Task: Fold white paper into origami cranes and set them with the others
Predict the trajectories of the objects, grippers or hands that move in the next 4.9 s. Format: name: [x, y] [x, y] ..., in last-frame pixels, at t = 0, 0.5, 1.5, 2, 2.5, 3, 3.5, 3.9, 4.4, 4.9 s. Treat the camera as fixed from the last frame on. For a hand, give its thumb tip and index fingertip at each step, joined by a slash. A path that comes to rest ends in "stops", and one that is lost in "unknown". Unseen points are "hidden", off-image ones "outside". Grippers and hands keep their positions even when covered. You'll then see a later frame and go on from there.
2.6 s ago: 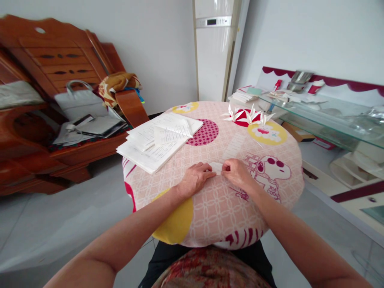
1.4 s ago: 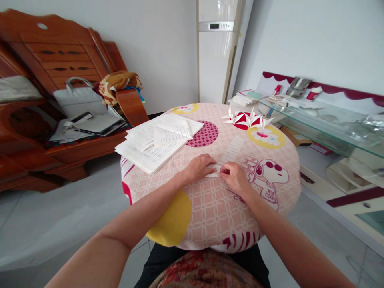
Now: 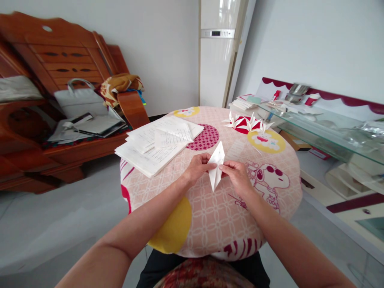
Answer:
white folded origami paper: [216, 166] [215, 168] [219, 178] stops
left hand: [219, 166]/[214, 164] [213, 166]/[212, 160] [210, 178]/[215, 179] [209, 178]/[215, 178] [212, 184]/[214, 182] [212, 180]/[213, 182] [210, 178]/[209, 181] stops
right hand: [219, 166]/[218, 169] [216, 167]/[219, 171] [218, 176]/[222, 177] [224, 179]/[216, 183] [218, 184]/[219, 189] [220, 179]/[220, 186] [222, 179]/[223, 184] [221, 179]/[222, 184] [220, 179]/[221, 183] [222, 181]/[223, 183]

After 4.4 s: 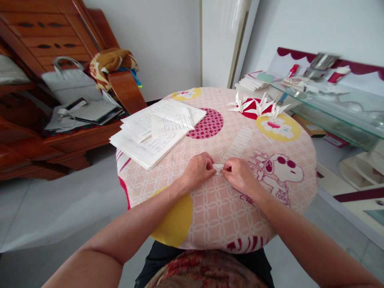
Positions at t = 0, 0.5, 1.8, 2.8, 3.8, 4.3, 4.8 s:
white folded origami paper: [218, 168] [219, 168] [214, 167] [222, 163] [226, 157] [227, 157] [229, 157]
left hand: [212, 169]/[211, 173] [212, 169]/[210, 172] [203, 169]/[213, 165] [220, 163]/[214, 165] [228, 158]/[222, 160] [228, 157]/[223, 161] [226, 157]/[225, 152]
right hand: [223, 171]/[224, 175] [226, 172]/[226, 175] [222, 171]/[222, 171] [225, 162]/[229, 169] [229, 159]/[229, 166] stops

